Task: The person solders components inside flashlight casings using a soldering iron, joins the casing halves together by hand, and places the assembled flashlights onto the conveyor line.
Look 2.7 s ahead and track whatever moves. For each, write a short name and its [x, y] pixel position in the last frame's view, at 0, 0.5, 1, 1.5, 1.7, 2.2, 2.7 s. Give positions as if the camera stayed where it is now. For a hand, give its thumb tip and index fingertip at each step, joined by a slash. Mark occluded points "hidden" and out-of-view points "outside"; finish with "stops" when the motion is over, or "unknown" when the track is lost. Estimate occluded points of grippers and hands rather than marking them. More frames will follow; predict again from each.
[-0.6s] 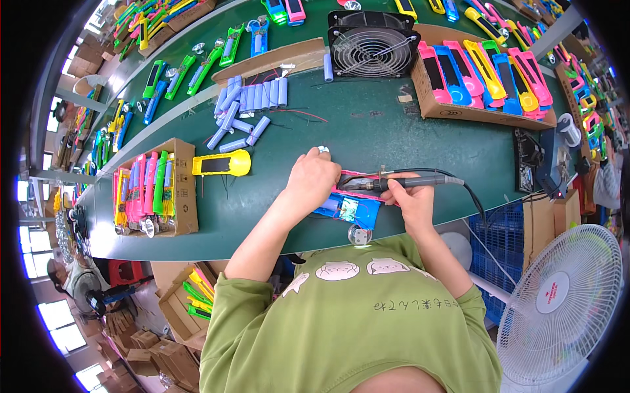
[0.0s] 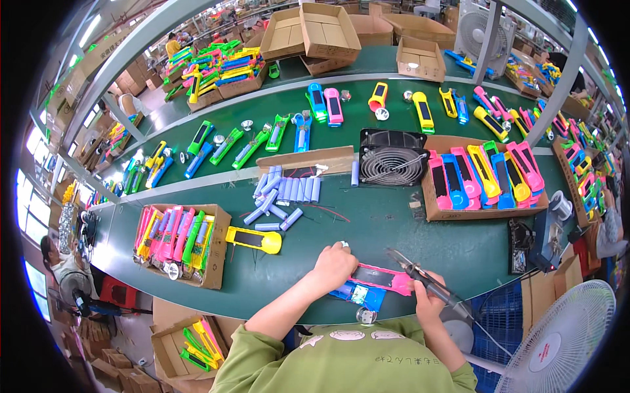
soldering iron: [425, 279] [422, 280] [418, 283] [409, 284] [418, 280] [428, 276] [424, 275]
pink flashlight casing half: [376, 278] [378, 273] [377, 274] [366, 271] stops
left hand: [349, 269]/[348, 270] [347, 265]/[346, 266] [363, 294]/[373, 289] [370, 281]/[376, 276] [368, 272]/[369, 271] stops
right hand: [416, 282]/[421, 273] [405, 289]/[421, 269] [402, 291]/[416, 271] [395, 288]/[406, 269] [405, 283]/[414, 269] [426, 276]/[427, 269] [417, 275]/[419, 269]

